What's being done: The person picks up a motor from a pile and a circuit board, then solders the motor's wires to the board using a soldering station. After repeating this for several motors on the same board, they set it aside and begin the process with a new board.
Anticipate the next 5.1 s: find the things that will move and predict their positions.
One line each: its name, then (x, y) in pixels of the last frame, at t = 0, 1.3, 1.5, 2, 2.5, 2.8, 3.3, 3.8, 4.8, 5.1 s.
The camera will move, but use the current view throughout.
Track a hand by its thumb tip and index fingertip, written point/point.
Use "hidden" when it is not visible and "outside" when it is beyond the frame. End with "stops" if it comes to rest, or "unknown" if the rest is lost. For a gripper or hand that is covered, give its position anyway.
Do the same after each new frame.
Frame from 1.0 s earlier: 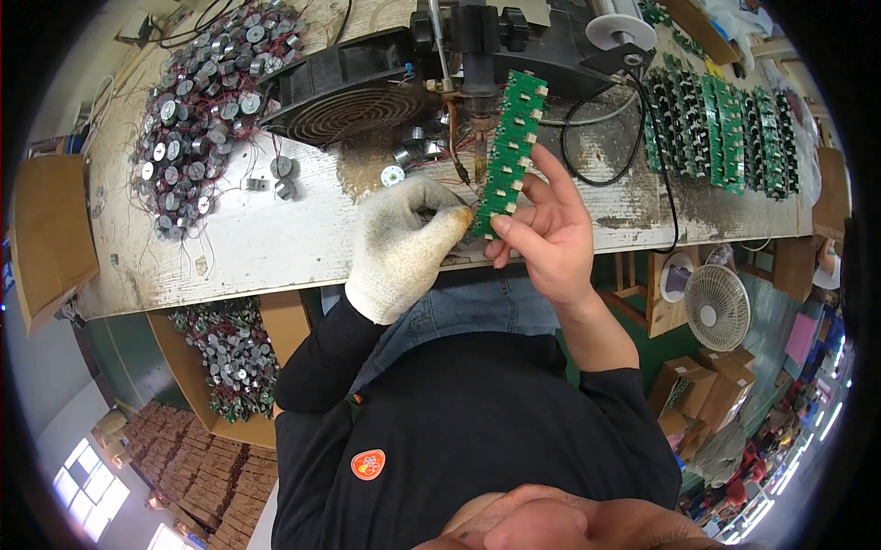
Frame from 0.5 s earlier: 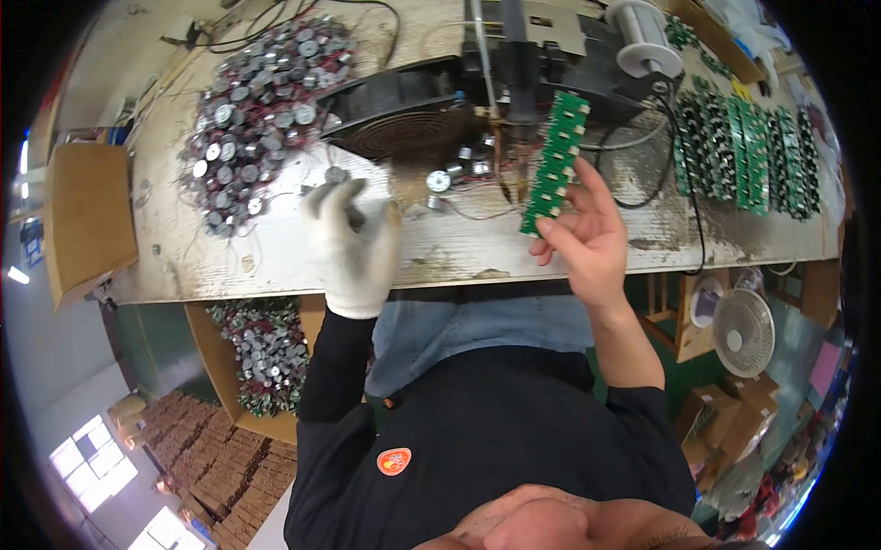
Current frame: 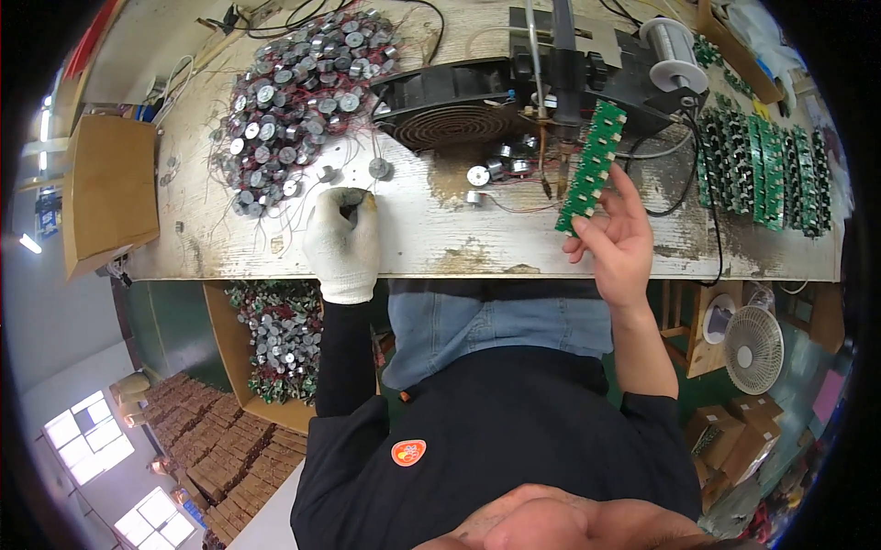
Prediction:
green circuit board strip with wired motors: (591, 166) (587, 164) (589, 161) (592, 154) (590, 159) (589, 161) (587, 175) (585, 188) (405, 280) (343, 202)
left hand: (367, 199)/(356, 199) (524, 227)/(523, 223) (529, 223)/(527, 222) (528, 221)/(526, 219) (528, 223)/(526, 223) (532, 222)/(531, 222) (535, 218)/(534, 220) (523, 259)/(514, 238) (430, 296)/(426, 259) (365, 214)/(379, 196)

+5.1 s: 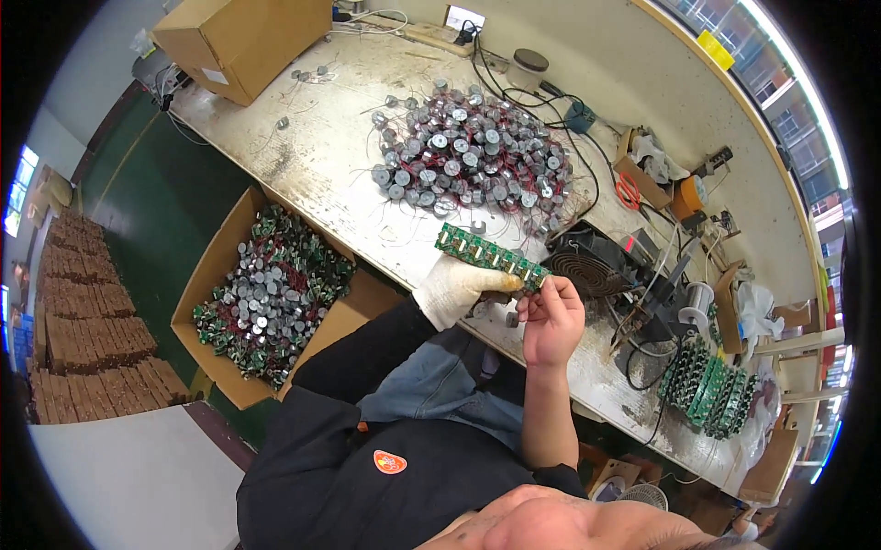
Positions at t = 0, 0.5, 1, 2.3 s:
green circuit board strip with wired motors: (493, 257) (492, 249) (484, 239) (480, 231)
left hand: (514, 280)/(524, 275) (504, 268)/(516, 250) (480, 252)/(488, 230) (458, 236)/(464, 219)
right hand: (550, 280)/(543, 282) (547, 261)/(529, 252) (513, 242)/(512, 234) (503, 230)/(499, 221)

